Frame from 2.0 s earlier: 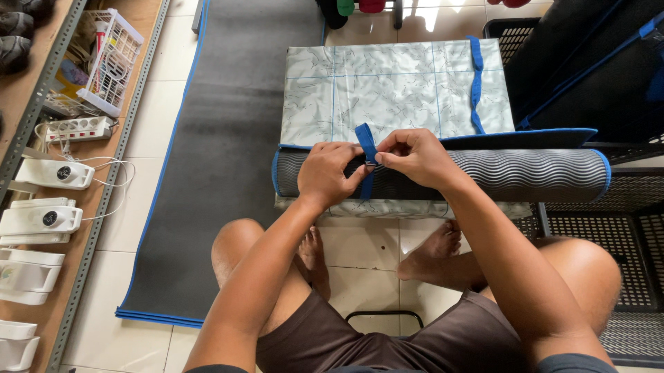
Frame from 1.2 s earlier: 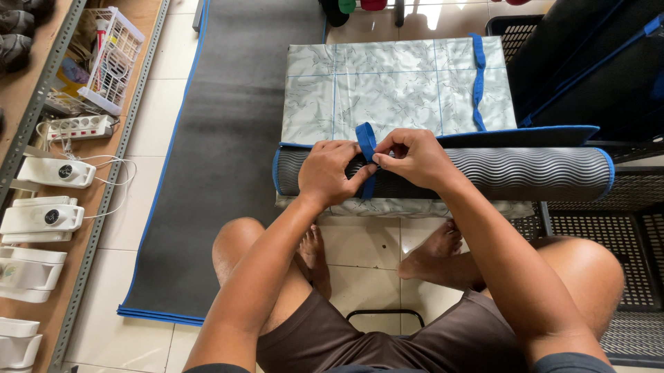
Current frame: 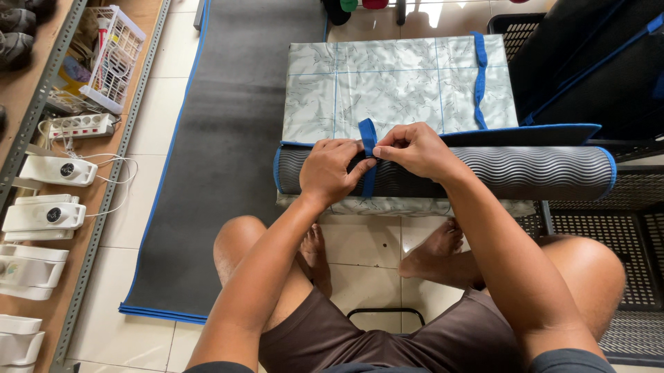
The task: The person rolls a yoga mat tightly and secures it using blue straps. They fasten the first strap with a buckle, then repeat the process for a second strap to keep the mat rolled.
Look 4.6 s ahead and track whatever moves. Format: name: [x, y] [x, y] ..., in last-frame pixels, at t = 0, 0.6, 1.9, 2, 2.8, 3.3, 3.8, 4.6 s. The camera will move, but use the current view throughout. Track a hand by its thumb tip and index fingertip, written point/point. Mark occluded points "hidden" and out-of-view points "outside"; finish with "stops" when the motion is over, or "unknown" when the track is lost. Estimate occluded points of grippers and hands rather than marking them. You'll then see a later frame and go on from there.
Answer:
blue strap with black buckle: [370, 157] [371, 158] [369, 160] [369, 159] [368, 157] [367, 156] [383, 163] [383, 169]
left hand: [373, 161]/[363, 153] [366, 157]/[362, 149] [360, 150]/[363, 147] [361, 151]/[362, 148] [356, 150]/[358, 149] [357, 147]/[356, 141] [358, 180]/[367, 127] [372, 172]/[374, 144]
right hand: [378, 154]/[377, 151] [383, 153]/[382, 152] [375, 157]/[380, 151] [369, 157]/[375, 153] [364, 153]/[368, 153] [363, 162]/[368, 167] [400, 190]/[403, 194] [399, 189]/[406, 193]

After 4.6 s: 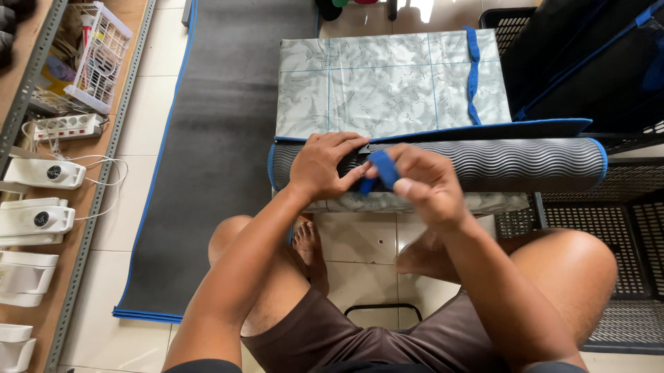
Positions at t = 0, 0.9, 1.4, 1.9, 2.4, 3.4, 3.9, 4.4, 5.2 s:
blue strap with black buckle: [378, 167] [367, 144] [364, 163] [376, 174] [368, 170] [364, 171] [366, 170] [361, 168] [363, 173]
left hand: [367, 169]/[368, 141] [369, 166]/[363, 147] [368, 166]/[364, 145] [361, 156]/[365, 142] [362, 153]/[365, 141] [360, 157]/[365, 143] [359, 162]/[365, 145] [355, 158]/[366, 146] [358, 164]/[367, 145]
right hand: [395, 187]/[402, 191] [410, 143]/[413, 147] [367, 157]/[366, 145] [387, 165]/[386, 166] [380, 154]/[376, 154] [371, 153]/[364, 150] [373, 165]/[376, 159] [357, 189]/[356, 183] [366, 199]/[368, 198]

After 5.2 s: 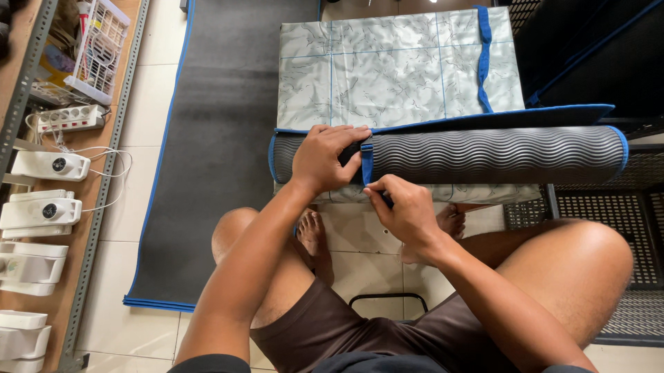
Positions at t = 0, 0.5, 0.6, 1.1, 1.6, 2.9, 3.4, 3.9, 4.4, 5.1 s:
blue strap with black buckle: [367, 164] [365, 167] [365, 168] [365, 172] [367, 174] [386, 187] [367, 191] [373, 170] [373, 171] [382, 180]
left hand: [362, 154]/[371, 134] [368, 158]/[371, 130] [368, 158]/[371, 130] [368, 162]/[370, 133] [350, 185]/[370, 138] [367, 164]/[368, 135] [367, 144]/[367, 136] [363, 142]/[362, 138] stops
right hand: [370, 191]/[371, 190] [360, 201]/[364, 204] [361, 202]/[367, 206] [361, 211]/[364, 212] [362, 211]/[369, 207] [404, 211]/[412, 217] [377, 168]/[376, 147] [371, 138]/[364, 130] [372, 141]/[368, 133] [388, 151]/[387, 135]

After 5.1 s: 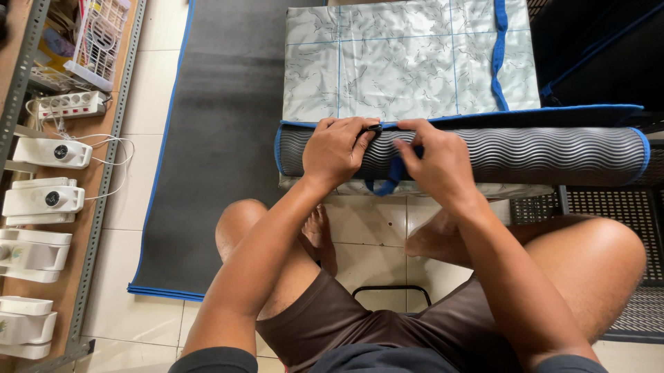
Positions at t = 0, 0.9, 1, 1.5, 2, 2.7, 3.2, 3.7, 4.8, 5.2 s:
blue strap with black buckle: [392, 173] [394, 154] [399, 157] [386, 160] [381, 162] [378, 150] [378, 148] [378, 152] stops
left hand: [374, 131]/[375, 127] [373, 137]/[380, 123] [372, 143]/[379, 124] [391, 168]/[378, 124] [385, 169]/[378, 126] [388, 161]/[378, 124] [384, 166]/[379, 127] [381, 161]/[378, 127] [375, 153]/[381, 121] [373, 151]/[380, 124]
right hand: [400, 143]/[398, 126] [403, 139]/[408, 122] [410, 139]/[406, 126] [396, 151]/[388, 128] [383, 164]/[381, 151] [387, 153]/[380, 151] [387, 148]/[381, 148] [384, 146]/[382, 144] [386, 178]/[388, 167] [383, 182]/[387, 171]

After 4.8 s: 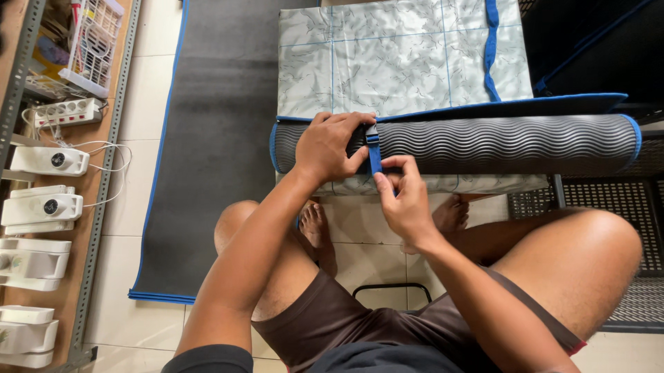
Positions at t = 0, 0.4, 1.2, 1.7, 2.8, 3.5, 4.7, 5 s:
rolled black yoga mat with blue trim: [453, 144] [453, 144] [453, 143] [451, 147] [449, 150] [454, 158] [397, 155] [390, 162]
blue strap with black buckle: [375, 153] [371, 157] [363, 167] [364, 172] [369, 159] stops
blue strap with black buckle: [490, 48] [490, 48] [490, 48] [490, 48] [490, 48] [490, 48] [490, 48] [496, 80]
left hand: [369, 152]/[374, 120] [366, 150]/[373, 123] [365, 161]/[374, 119] [363, 164]/[372, 125] [383, 164]/[375, 123] [383, 172]/[380, 141] [463, 188]/[468, 119] [468, 191]/[473, 126]
right hand: [380, 177]/[381, 166] [378, 181]/[381, 170] [364, 202]/[362, 206] [373, 206]/[372, 211] [553, 123]/[593, 80] [514, 188]/[546, 124] [487, 182]/[505, 117] [514, 131]/[507, 129]

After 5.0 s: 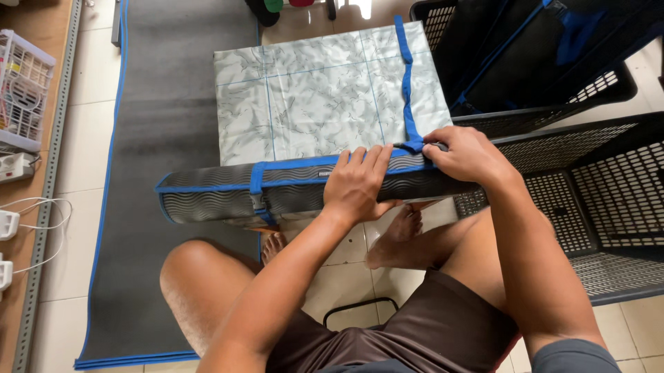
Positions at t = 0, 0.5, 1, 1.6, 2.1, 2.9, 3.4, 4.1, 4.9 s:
rolled black yoga mat with blue trim: [324, 184] [318, 191] [318, 188] [326, 177] [328, 182] [330, 178] [351, 171] [337, 173] [339, 175]
blue strap with black buckle: [408, 102] [401, 106] [394, 111] [394, 115] [393, 118] [408, 120] [421, 128] [437, 194] [430, 182]
left hand: [399, 202]/[389, 144] [398, 208]/[394, 157] [400, 204]/[400, 149] [402, 193]/[403, 137] [404, 200]/[426, 154] [391, 207]/[418, 152] [395, 198]/[428, 133] [407, 187]/[427, 137] [405, 195]/[423, 139]
right hand: [425, 145]/[422, 143] [409, 160]/[419, 152] [423, 156]/[422, 141] [435, 175]/[430, 170] [446, 121]/[428, 113] [430, 140]/[425, 145] [462, 170]/[450, 157] [459, 243]/[453, 256] [418, 161]/[438, 153]

